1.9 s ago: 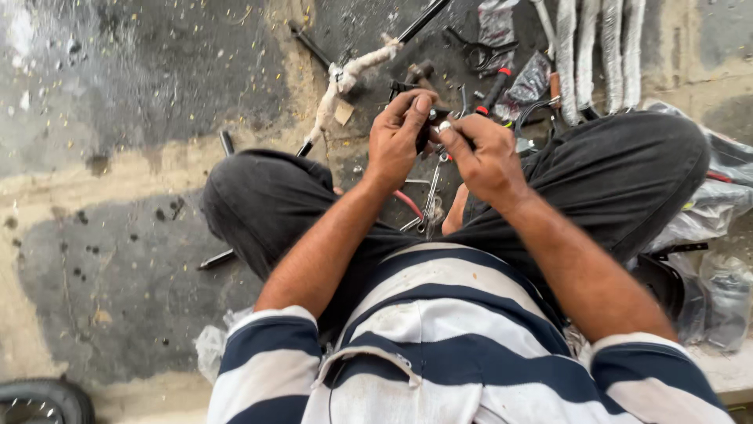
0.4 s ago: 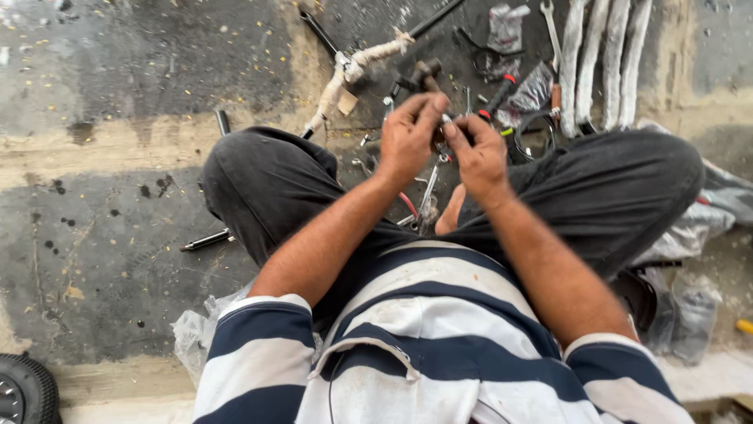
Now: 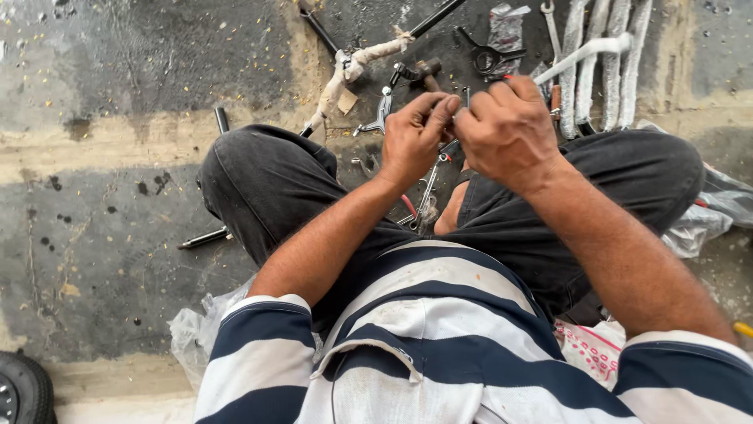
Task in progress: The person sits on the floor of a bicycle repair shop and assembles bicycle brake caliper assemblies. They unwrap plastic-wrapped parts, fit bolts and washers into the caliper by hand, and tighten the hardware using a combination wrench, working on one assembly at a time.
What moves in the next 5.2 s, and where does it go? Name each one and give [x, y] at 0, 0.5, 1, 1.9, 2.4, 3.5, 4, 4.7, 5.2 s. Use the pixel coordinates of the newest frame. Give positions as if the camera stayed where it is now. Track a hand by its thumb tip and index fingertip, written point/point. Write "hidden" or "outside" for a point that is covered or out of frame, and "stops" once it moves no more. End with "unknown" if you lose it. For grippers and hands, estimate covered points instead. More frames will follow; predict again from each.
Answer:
silver L-shaped socket wrench: [553, 71] [560, 85] [456, 124] [549, 106] [529, 99] [504, 72] [500, 39] [492, 85] [575, 34]
black and silver brake caliper: [394, 104] [404, 103] [393, 112] [394, 110] [432, 95] [503, 83] [376, 24] [216, 270] [216, 271]
left hand: [453, 102]/[456, 104] [458, 101]/[461, 102] [450, 100]/[451, 101] [462, 107]/[462, 105] [477, 140]/[452, 134] [437, 103]/[419, 93] [404, 37]/[386, 21] [234, 262]/[220, 269] [212, 261]/[194, 278]
right hand: [460, 127]/[477, 129] [466, 134]/[478, 132] [452, 121]/[449, 126] [462, 129]/[474, 132] [500, 74]/[493, 71] [494, 83]/[496, 67] [476, 70]/[475, 40] [477, 104]/[485, 91] [533, 65]/[548, 56]

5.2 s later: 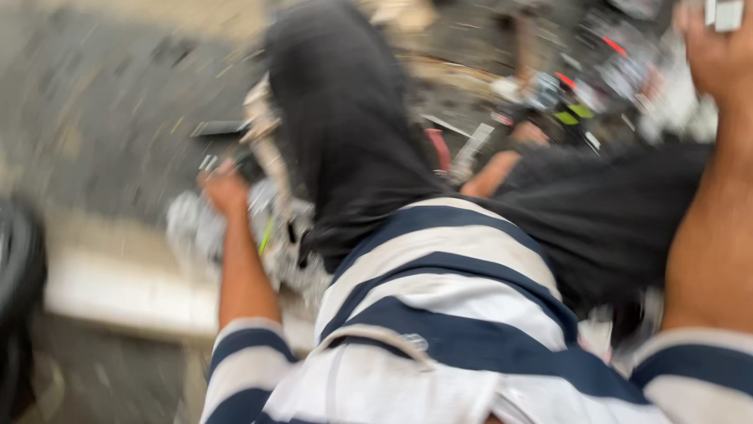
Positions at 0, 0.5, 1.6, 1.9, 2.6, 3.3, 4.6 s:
silver L-shaped socket wrench: [724, 14] hidden outside outside [585, 57] [680, 74] [656, 62]
black and silver brake caliper: [229, 165] hidden hidden [229, 182] stops
black and silver brake caliper: hidden hidden outside outside [525, 13] [590, 54] [585, 69]
left hand: [226, 153]/[204, 165] [177, 143]/[143, 140] outside [597, 115]/[647, 31] [520, 50]/[559, 5] [557, 132]/[594, 21] [551, 139]/[602, 34]

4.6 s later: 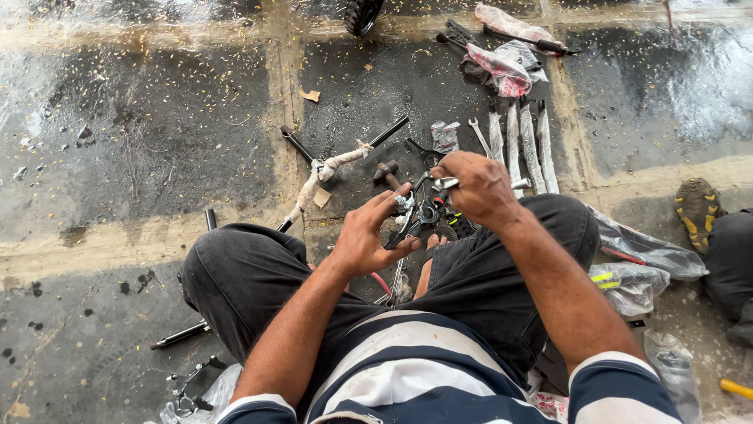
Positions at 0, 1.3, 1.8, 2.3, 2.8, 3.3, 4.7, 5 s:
silver L-shaped socket wrench: [449, 184] [441, 184] [439, 190] [450, 128] [468, 182] [420, 193] [489, 157] [463, 151]
black and silver brake caliper: [414, 200] [412, 202] [387, 195] [399, 208] [398, 202] [390, 197] [404, 207] [407, 215]
left hand: [417, 244]/[408, 182] [415, 247]/[409, 186] [386, 215]/[393, 174] [405, 239]/[410, 186] [399, 230]/[411, 185] [391, 223]/[406, 184] [407, 233]/[416, 194] [416, 246]/[420, 204]
right hand: [437, 171]/[441, 172] [426, 169]/[443, 177] [437, 194]/[448, 186] [427, 197]/[425, 196] [420, 204]/[426, 200] [407, 198]/[413, 191] [429, 213]/[436, 208] [424, 210]/[431, 206]

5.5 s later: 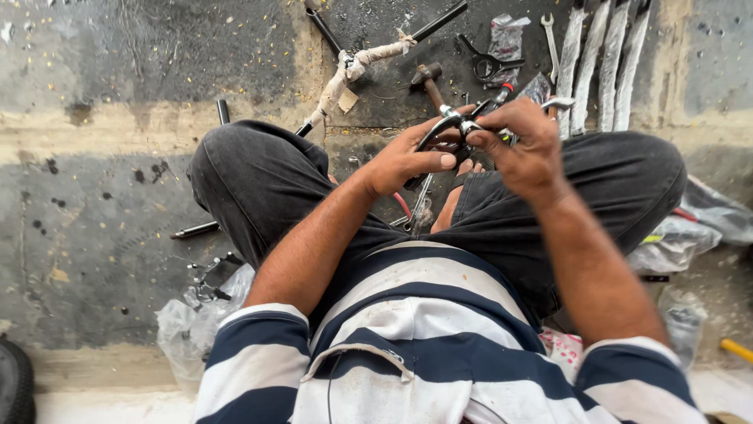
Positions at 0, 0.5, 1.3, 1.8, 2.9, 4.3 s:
silver L-shaped socket wrench: [544, 106] [489, 128] [510, 80] [505, 83] [459, 115] [485, 117]
black and silver brake caliper: [449, 127] [422, 89] [428, 103] [434, 103] [437, 124] [444, 122]
left hand: [451, 161]/[473, 107] [401, 121]/[438, 68] [438, 128]/[449, 115] [435, 106]/[412, 62] [433, 138]/[434, 112] [432, 111]/[455, 99]
right hand: [467, 136]/[482, 123] [460, 134]/[467, 107] [468, 89]/[467, 71] [473, 82]/[469, 89] [455, 130]/[464, 138] [450, 116]/[451, 93]

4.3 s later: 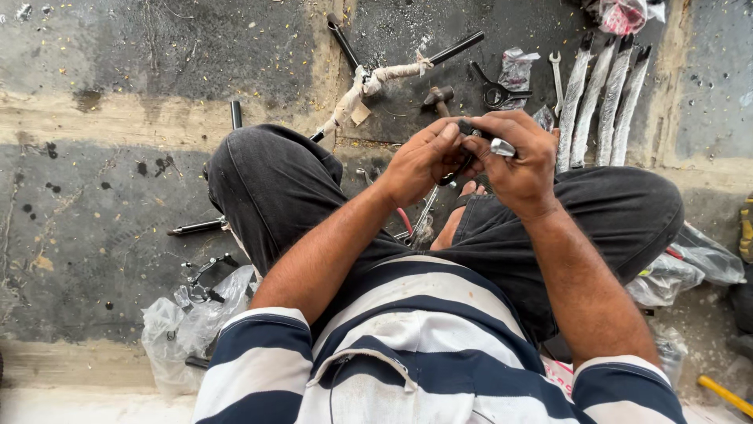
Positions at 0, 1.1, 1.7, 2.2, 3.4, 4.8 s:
silver L-shaped socket wrench: [502, 147] [541, 159] [454, 150] [543, 106] [535, 157] [540, 152]
black and silver brake caliper: [461, 147] [446, 139] [396, 139] [390, 137] [399, 144] hidden
left hand: [451, 136]/[473, 126] [442, 119]/[456, 122] [447, 126]/[449, 126] [452, 137]/[451, 132] [461, 149]/[458, 149] unknown
right hand: [469, 142]/[473, 122] [475, 156]/[493, 152] [454, 150]/[457, 158] [458, 152]/[471, 155] [452, 166]/[462, 169] [500, 159]/[516, 148]

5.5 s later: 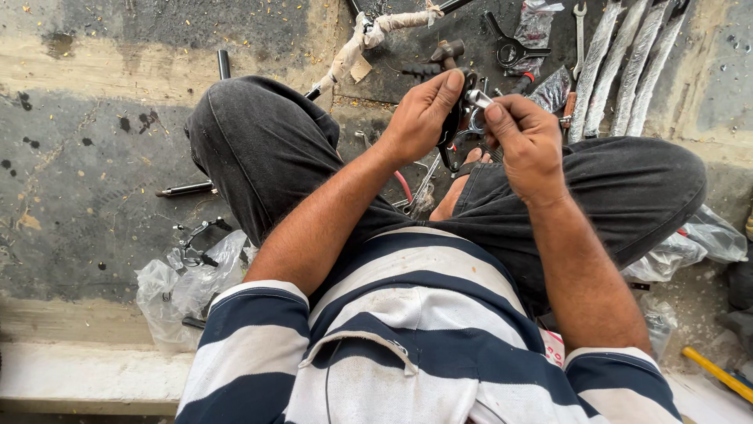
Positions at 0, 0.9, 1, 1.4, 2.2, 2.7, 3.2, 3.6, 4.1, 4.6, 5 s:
silver L-shaped socket wrench: [481, 100] [505, 156] [504, 159] [504, 159] [511, 139] [515, 132] [501, 144] [498, 144] [506, 122] [566, 43] [496, 102]
black and silver brake caliper: [454, 112] [457, 142] [457, 145] [459, 141] [473, 133] [473, 129] [467, 122] [462, 123] [457, 104] [444, 95] [425, 90]
left hand: [456, 76]/[467, 102] [476, 111]/[484, 135] [475, 112]/[485, 134] [475, 109]/[491, 127] [477, 116]/[496, 113] [473, 108]/[494, 110] [465, 94]/[491, 101] [466, 93]/[487, 105] [455, 73]/[473, 80] [461, 79]/[468, 79] [466, 80]/[471, 80]
right hand: [492, 109]/[482, 115] [478, 139]/[478, 124] [481, 144]/[478, 125] [484, 142]/[481, 127] [484, 135]/[487, 99] [499, 123]/[499, 104] [482, 119]/[487, 105] [474, 117]/[488, 110] [464, 118]/[501, 114] [471, 106]/[494, 106] [486, 107]/[487, 116]

